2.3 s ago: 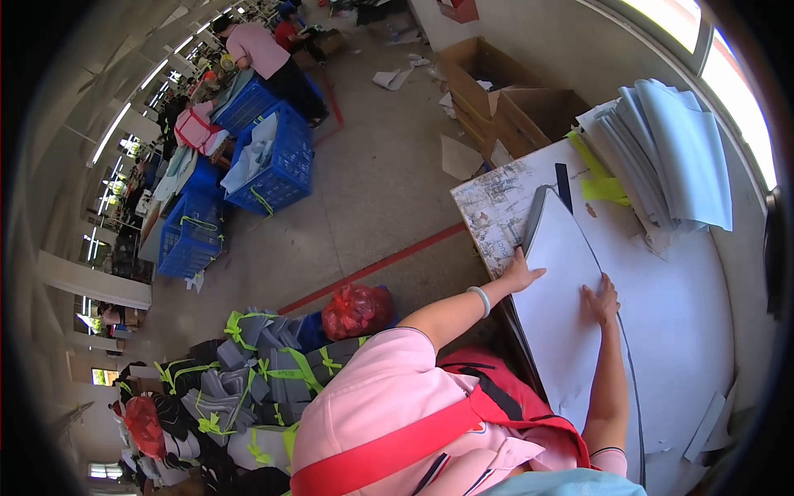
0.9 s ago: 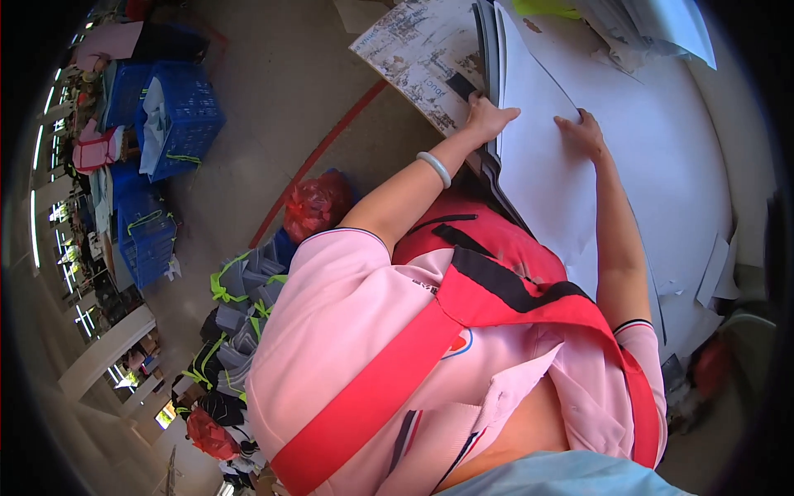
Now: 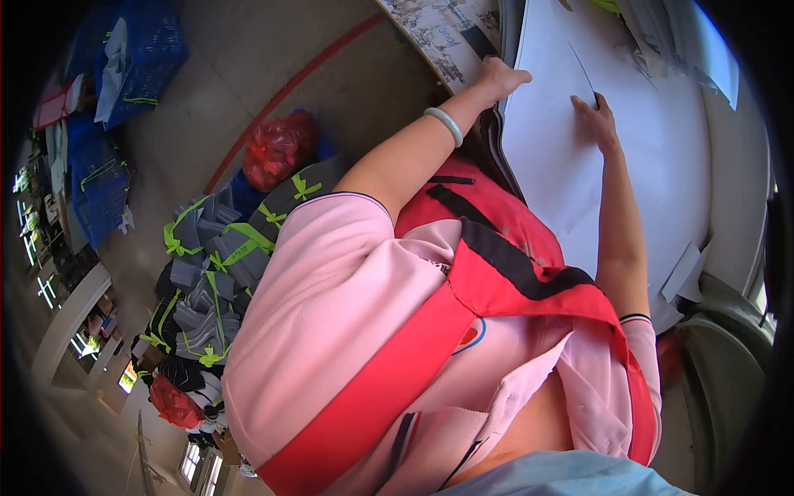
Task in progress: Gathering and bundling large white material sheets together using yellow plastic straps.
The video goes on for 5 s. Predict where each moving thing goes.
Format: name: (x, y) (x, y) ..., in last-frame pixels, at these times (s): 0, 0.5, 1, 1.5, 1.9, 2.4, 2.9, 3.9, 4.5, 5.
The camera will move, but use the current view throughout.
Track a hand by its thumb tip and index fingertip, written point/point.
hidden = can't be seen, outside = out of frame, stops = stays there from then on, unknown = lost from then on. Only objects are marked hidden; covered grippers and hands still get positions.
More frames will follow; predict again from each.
stack of curved white sheets: (556, 155) (549, 146) (572, 205) (565, 207) (566, 201) (558, 217) (422, 60) hidden hidden hidden
left hand: (536, 81)/(516, 81) (531, 81)/(526, 86) (495, 51)/(490, 59) (491, 49)/(488, 55) (499, 66)/(497, 67) (484, 168)/(497, 151) (304, 83)/(324, 56) outside unknown
right hand: (573, 97)/(595, 94) (576, 105)/(597, 100) (597, 293)/(612, 315) (579, 307)/(566, 308) (581, 306)/(573, 298) (606, 319)/(602, 305) (524, 159)/(541, 129) unknown

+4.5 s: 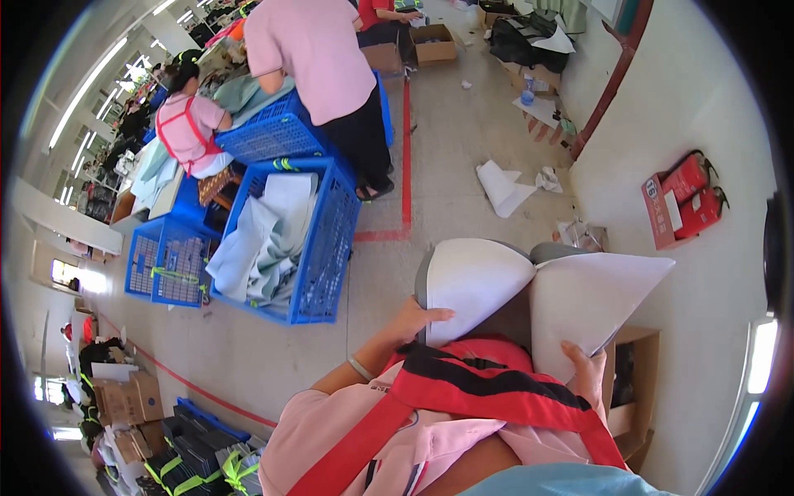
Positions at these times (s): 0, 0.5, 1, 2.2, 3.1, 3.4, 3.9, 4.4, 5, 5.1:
stack of curved white sheets: (536, 291) (517, 118) (485, 47) outside outside outside outside outside outside outside
left hand: (449, 313)/(448, 298) (459, 158)/(453, 153) (439, 63)/(438, 68) outside outside outside outside outside outside outside
right hand: (566, 346)/(574, 329) (559, 149)/(560, 145) (515, 67)/(522, 72) outside outside outside outside outside outside outside

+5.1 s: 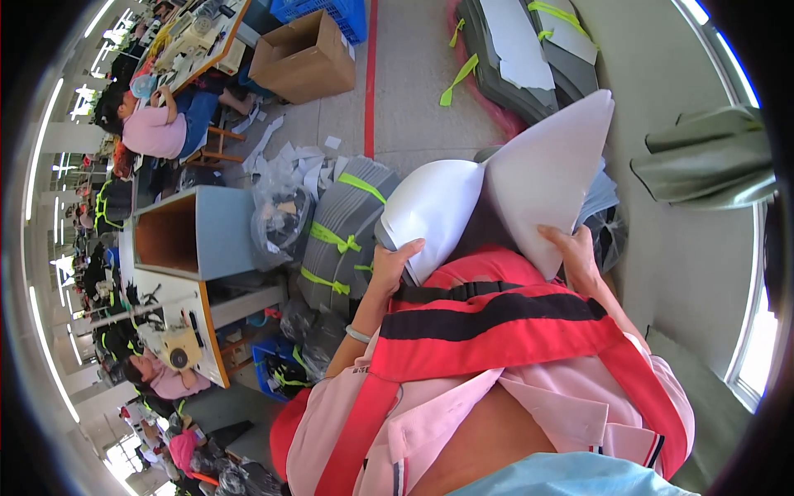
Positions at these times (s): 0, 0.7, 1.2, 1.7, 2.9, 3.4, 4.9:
stack of curved white sheets: (490, 192) outside outside outside (517, 34) (509, 6) (509, 6)
neon yellow strap: hidden (479, 52) (479, 52) (479, 52) (479, 52) (467, 66) (495, 19)
left hand: (421, 245)/(413, 228) (419, 18)/(421, 19) outside outside unknown
right hand: (543, 230)/(541, 225) (536, 66)/(540, 74) (548, 28)/(550, 43) (532, 92)/(529, 104) (530, 114)/(529, 119) (454, 81)/(464, 94) (554, 50)/(555, 54)

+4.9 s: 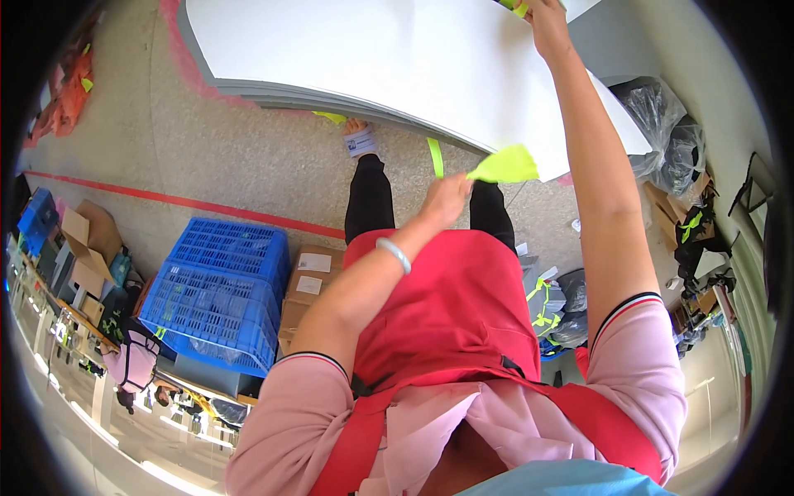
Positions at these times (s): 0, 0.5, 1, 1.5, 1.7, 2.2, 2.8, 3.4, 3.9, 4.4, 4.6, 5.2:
neon yellow strap: (484, 171) (489, 62) (494, 98) (495, 95) (490, 93) (473, 105) (484, 70) (498, 95) (494, 66) (487, 65) (494, 75) (497, 86)
left hand: (468, 181)/(462, 190) (467, 80)/(477, 95) (489, 91)/(493, 85) (476, 90)/(488, 81) (476, 109)/(497, 97) (474, 115)/(480, 108) (491, 62)/(493, 60) (501, 85)/(497, 81) (487, 68)/(489, 72) (500, 75)/(493, 74) (497, 69)/(496, 72) (485, 55)/(491, 55)
right hand: outside (496, 55)/(489, 55) (451, 106)/(446, 88) (509, 85)/(508, 76) (477, 57)/(492, 61) (486, 38)/(489, 46) (510, 29)/(500, 35) (512, 26)/(500, 36) (521, 37)/(512, 45) (496, 52)/(502, 56) (507, 69)/(508, 73) (492, 58)/(488, 54)

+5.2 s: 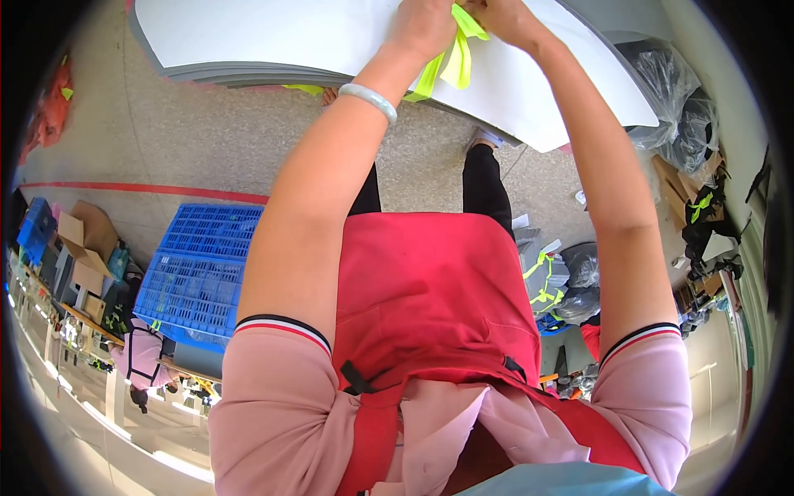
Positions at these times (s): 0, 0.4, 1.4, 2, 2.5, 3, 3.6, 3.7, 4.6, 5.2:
neon yellow strap: (462, 27) (447, 32) (385, 37) stops
neon yellow strap: (305, 88) (305, 88) (314, 91) (269, 133) (289, 116) (304, 123) (266, 120) (266, 109) (212, 168) outside
left hand: (454, 0)/outside (449, 33)/(459, 28) (306, 67)/(312, 67) (317, 106)/(326, 110) (307, 83)/(311, 85) (314, 87)/(324, 89) (296, 137)/(303, 130) (282, 114)/(289, 109) (252, 181)/(272, 205) outside
right hand: (467, 6)/(461, 2) (484, 6)/(482, 6) outside outside outside unknown

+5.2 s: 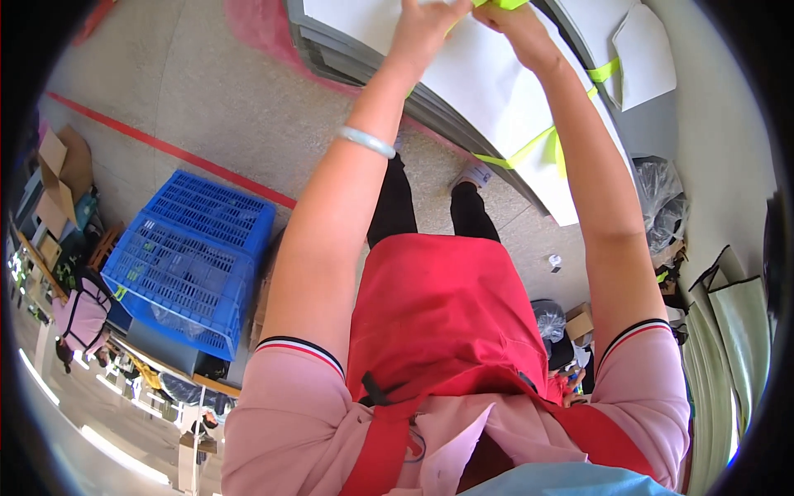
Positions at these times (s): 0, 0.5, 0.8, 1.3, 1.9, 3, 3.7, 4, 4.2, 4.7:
neon yellow strap: (484, 5) (521, 2) (493, 23) (491, 37) (459, 46) (484, 33) (467, 36) (456, 34) (445, 38) (452, 30)
left hand: (469, 2)/(479, 19) (471, 8)/(469, 15) (489, 4)/(496, 26) (477, 5)/(475, 12) (463, 58)/(458, 56) (475, 18)/(480, 20) (474, 33)/(471, 30) (455, 13)/(458, 13) outside (461, 36)/(454, 36)
right hand: (480, 11)/(473, 2) outside (504, 31)/(508, 27) (477, 6)/(487, 14) outside outside (493, 50)/(502, 54) (470, 17)/(468, 11) (466, 14)/(463, 13) (463, 15)/(464, 18)

